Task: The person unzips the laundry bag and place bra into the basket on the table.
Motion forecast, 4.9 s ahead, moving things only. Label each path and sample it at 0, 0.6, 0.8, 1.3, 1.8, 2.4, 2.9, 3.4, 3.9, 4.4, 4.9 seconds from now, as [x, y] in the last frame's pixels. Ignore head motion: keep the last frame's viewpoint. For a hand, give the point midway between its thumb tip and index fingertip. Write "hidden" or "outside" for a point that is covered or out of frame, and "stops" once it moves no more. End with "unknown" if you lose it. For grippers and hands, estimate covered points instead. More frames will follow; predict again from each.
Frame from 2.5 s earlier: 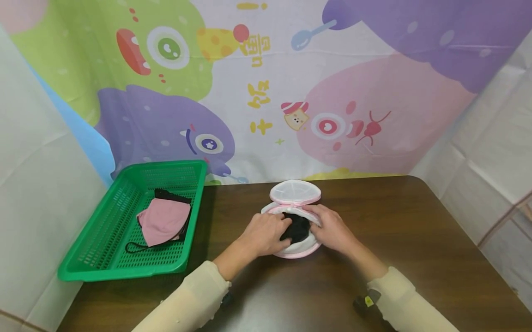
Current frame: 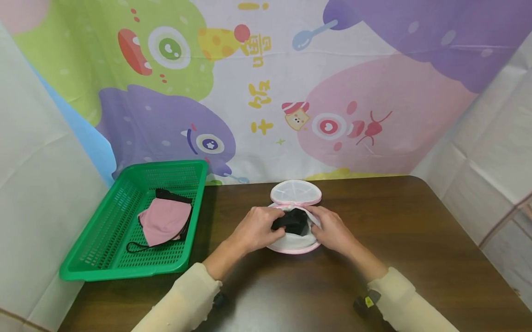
black fabric bra: [293, 221] [292, 216] [292, 214] [291, 205] [288, 194] [288, 198] [287, 193] [288, 189] [287, 180] [281, 175] [273, 176]
left hand: [280, 222] [279, 218] [279, 216] [276, 207] [275, 197] [276, 200] [276, 195] [275, 192] [274, 184] [268, 178] [261, 179]

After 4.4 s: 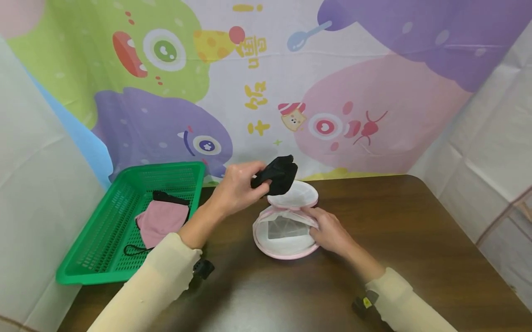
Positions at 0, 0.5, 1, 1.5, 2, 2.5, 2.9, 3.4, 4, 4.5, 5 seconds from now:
black fabric bra: [278, 175] [270, 177] [259, 177] [245, 177] [232, 179] [218, 181] [210, 182] [200, 181] [188, 179] [183, 177] [181, 184]
left hand: [265, 179] [258, 180] [247, 180] [235, 179] [222, 180] [210, 183] [202, 184] [192, 183] [183, 180] [178, 177] [175, 188]

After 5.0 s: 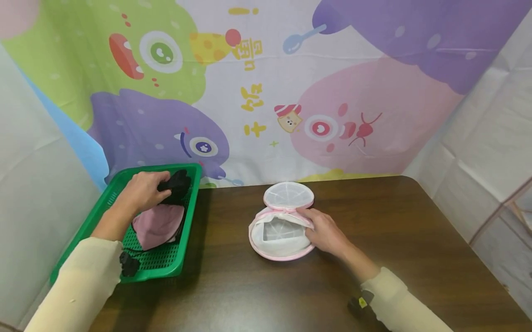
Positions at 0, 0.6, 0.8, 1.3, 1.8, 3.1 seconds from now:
black fabric bra: [177, 185] [175, 189] [174, 191] [174, 195] stops
left hand: [171, 190] [169, 195] [168, 197] [166, 203] [168, 208] [174, 208]

